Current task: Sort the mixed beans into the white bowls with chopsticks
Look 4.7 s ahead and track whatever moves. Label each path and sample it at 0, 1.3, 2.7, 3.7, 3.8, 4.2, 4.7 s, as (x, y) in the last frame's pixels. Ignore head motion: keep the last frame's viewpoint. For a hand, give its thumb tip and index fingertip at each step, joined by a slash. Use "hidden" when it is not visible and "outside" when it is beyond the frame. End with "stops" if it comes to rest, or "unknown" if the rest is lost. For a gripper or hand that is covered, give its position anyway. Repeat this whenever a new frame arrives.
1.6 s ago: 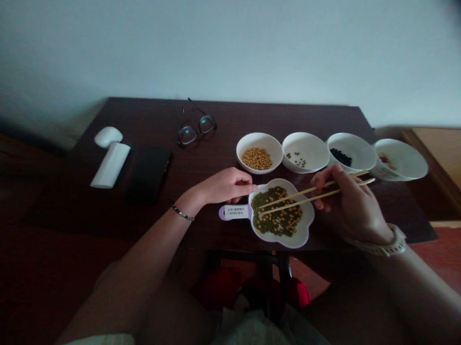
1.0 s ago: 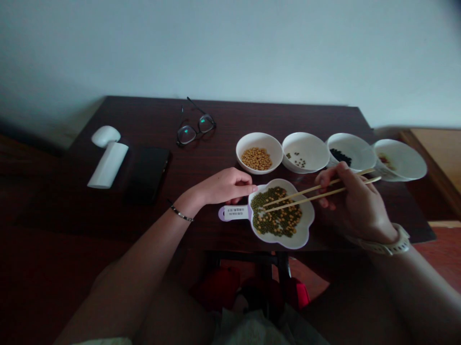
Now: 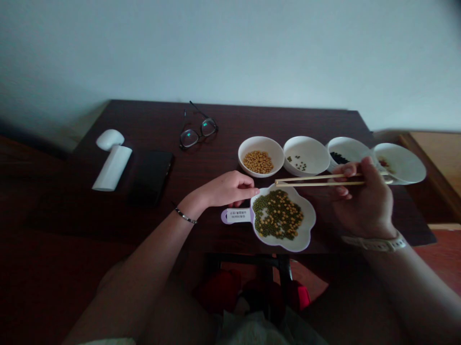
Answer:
pair of wooden chopsticks: (333, 180) (315, 198) (319, 198) (345, 170) (350, 173) (351, 181) (334, 179)
left hand: (263, 194)/(246, 202) (262, 194)/(246, 202) (262, 194)/(248, 203) (261, 194)/(246, 203) (261, 194)/(246, 202) (257, 192)/(246, 200) (255, 192)/(258, 193)
right hand: (365, 154)/(354, 176) (327, 169)/(318, 193) (332, 170)/(322, 193) (388, 154)/(367, 168) (397, 151)/(373, 170) (393, 153)/(360, 180) (341, 160)/(322, 177)

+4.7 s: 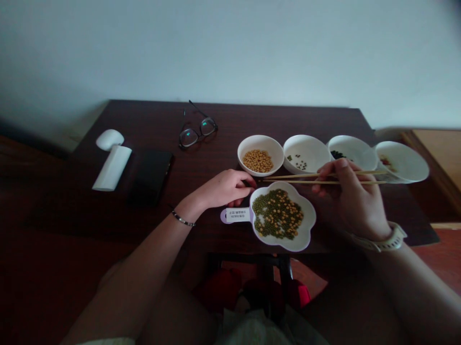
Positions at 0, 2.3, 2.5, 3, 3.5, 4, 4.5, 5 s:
pair of wooden chopsticks: (334, 178) hidden (371, 200) (373, 199) (369, 175) (342, 165) (324, 189) (325, 188)
left hand: (255, 191)/(257, 192) (267, 205)/(264, 203) (269, 211)/(267, 205) (260, 196)/(253, 195) stops

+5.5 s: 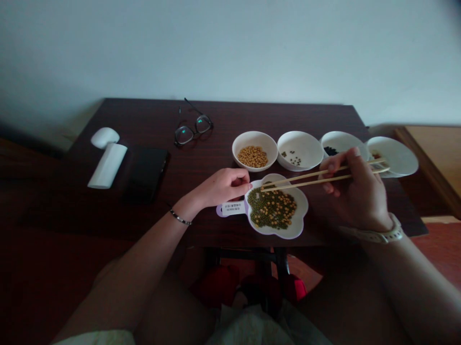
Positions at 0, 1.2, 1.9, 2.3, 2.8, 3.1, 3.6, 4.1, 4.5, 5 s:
pair of wooden chopsticks: (324, 176) (332, 173) (321, 183) (327, 180) (323, 183) (332, 169) (325, 159) (326, 179) stops
right hand: (352, 146)/(334, 172) (356, 144)/(338, 167) (342, 156)/(323, 178) (347, 153)/(331, 177) (342, 154)/(329, 177) (359, 141)/(351, 163) (349, 138)/(343, 151) (345, 154)/(330, 176) stops

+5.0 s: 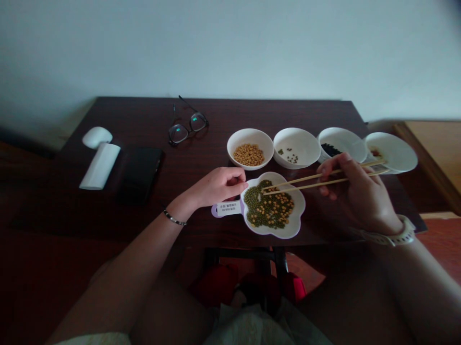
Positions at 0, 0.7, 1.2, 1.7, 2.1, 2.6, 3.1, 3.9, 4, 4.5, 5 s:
pair of wooden chopsticks: (324, 178) (322, 179) (322, 178) (324, 178) (328, 178) (328, 177) (327, 168) (329, 168) (329, 168) (340, 166) (327, 177)
left hand: (250, 187)/(240, 192) (250, 188)/(240, 192) (251, 188)/(240, 193) (250, 188)/(240, 192) (250, 188)/(240, 192) (250, 188)/(239, 193) (250, 187)/(240, 193) (191, 154)/(197, 154) (192, 155)/(199, 157) (241, 185)/(240, 182) (247, 182)/(244, 183)
right hand: (340, 152)/(326, 176) (337, 154)/(323, 178) (336, 152)/(323, 177) (339, 153)/(327, 177) (345, 150)/(332, 174) (347, 148)/(334, 173) (352, 137)/(338, 163) (355, 139)/(337, 164) (355, 139)/(338, 164) (368, 136)/(348, 162) (344, 149)/(328, 175)

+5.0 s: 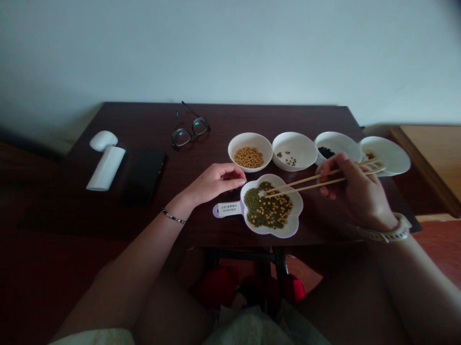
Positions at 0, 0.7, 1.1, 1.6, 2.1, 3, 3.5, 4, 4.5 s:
pair of wooden chopsticks: (323, 179) (324, 179) (321, 179) (324, 179) (326, 178) (336, 169) (336, 179) (329, 180) (327, 180)
left hand: (247, 183)/(244, 185) (249, 189)/(239, 191) (249, 190)/(240, 194) stops
right hand: (338, 153)/(324, 177) (338, 153)/(325, 178) (335, 154)/(321, 178) (338, 153)/(325, 177) (342, 150)/(328, 175) (363, 141)/(339, 167) (351, 158)/(331, 180) (343, 157)/(324, 180) (341, 158)/(323, 181)

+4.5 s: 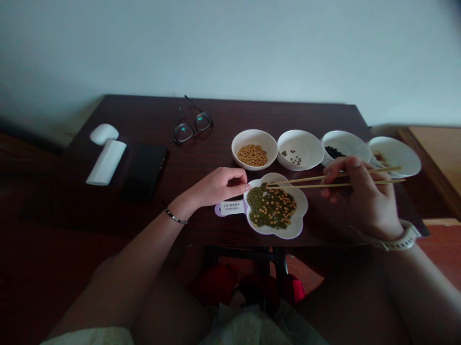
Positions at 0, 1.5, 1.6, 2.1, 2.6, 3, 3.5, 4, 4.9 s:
pair of wooden chopsticks: (335, 180) (323, 183) (323, 184) (323, 183) (324, 183) (323, 183) (329, 174) (326, 156) (330, 156)
right hand: (352, 157)/(330, 181) (335, 157)/(324, 181) (336, 158)/(324, 181) (335, 158)/(324, 181) (337, 157)/(325, 180) (333, 158)/(323, 181) (351, 145)/(346, 165) (346, 139)/(353, 149) (357, 139)/(354, 149)

